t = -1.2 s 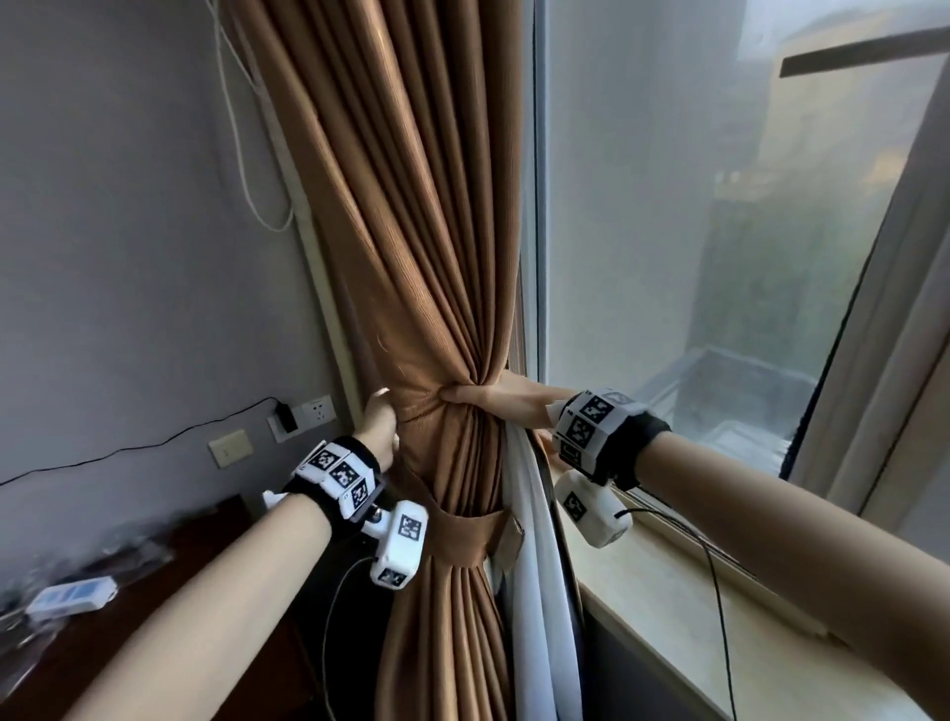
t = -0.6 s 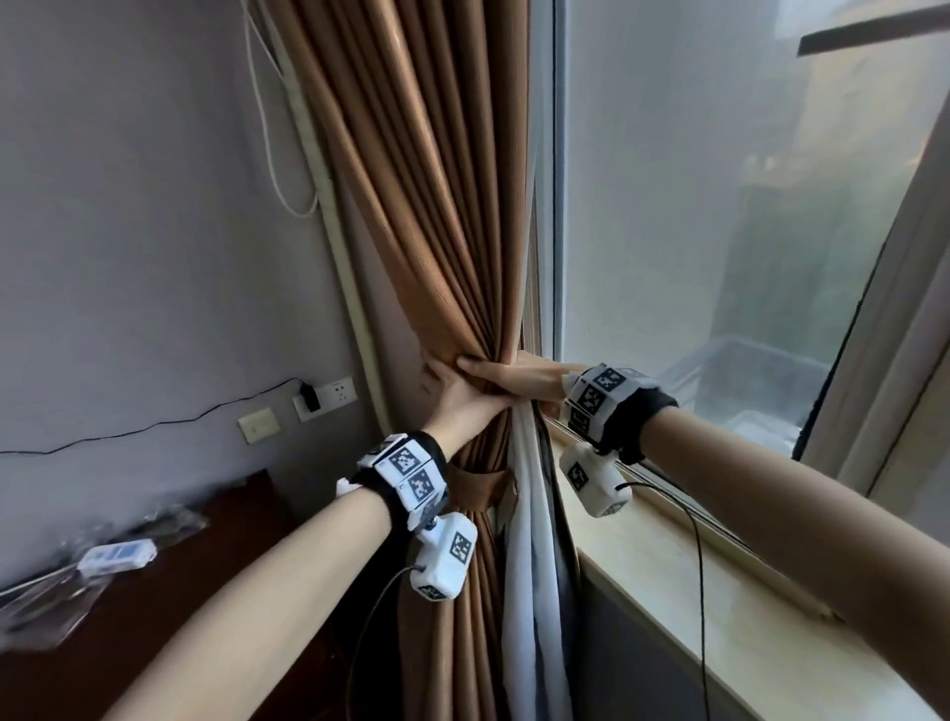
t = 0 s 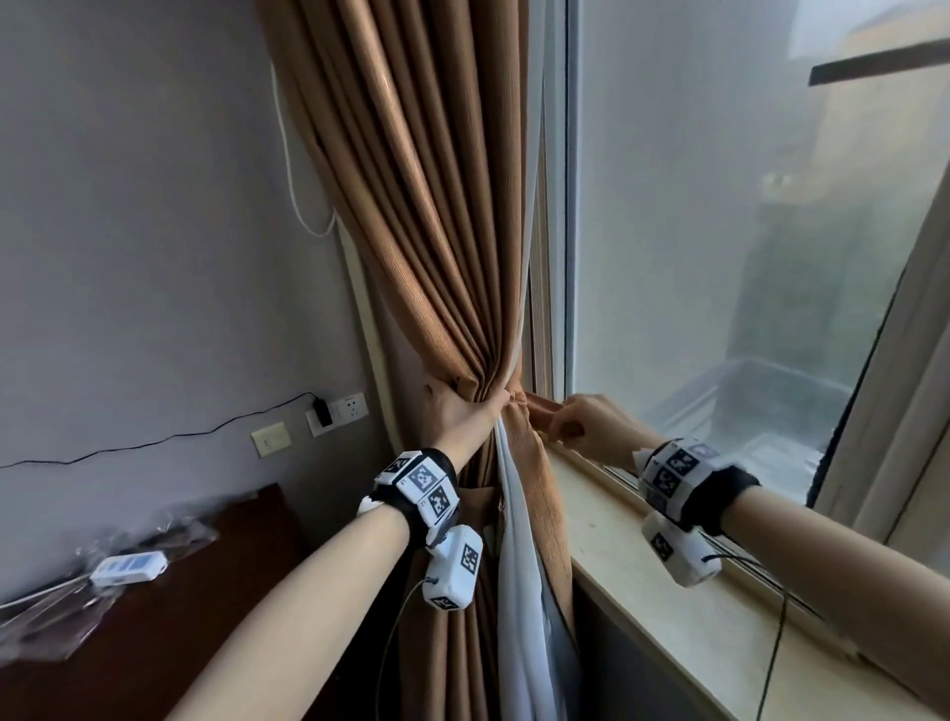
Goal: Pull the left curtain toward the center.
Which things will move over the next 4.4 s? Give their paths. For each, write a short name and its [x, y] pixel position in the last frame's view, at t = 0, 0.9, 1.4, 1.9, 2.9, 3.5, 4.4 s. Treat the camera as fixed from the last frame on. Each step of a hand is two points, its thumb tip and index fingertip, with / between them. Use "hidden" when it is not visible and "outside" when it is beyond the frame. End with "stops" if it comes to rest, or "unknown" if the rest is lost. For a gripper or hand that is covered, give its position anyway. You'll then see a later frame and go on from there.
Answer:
brown curtain with white sheer lining: [468, 334] [481, 349] [486, 363] [485, 370] [483, 367] [486, 364] [475, 359]
brown fabric curtain tieback: [479, 505] [501, 509] [532, 501] [558, 507] [540, 500] [543, 503] [524, 490]
left hand: [515, 388]/[451, 375] [538, 390]/[464, 393] [531, 519]/[529, 472] [548, 480]/[524, 480] [532, 465]/[518, 476] [549, 482]/[516, 489] [519, 461]/[510, 477]
right hand: [564, 440]/[549, 443] [538, 500]/[557, 510] [540, 493]/[558, 506] [581, 501]/[543, 503] [561, 480]/[564, 492] [538, 484]/[564, 496] [511, 513]/[527, 505]

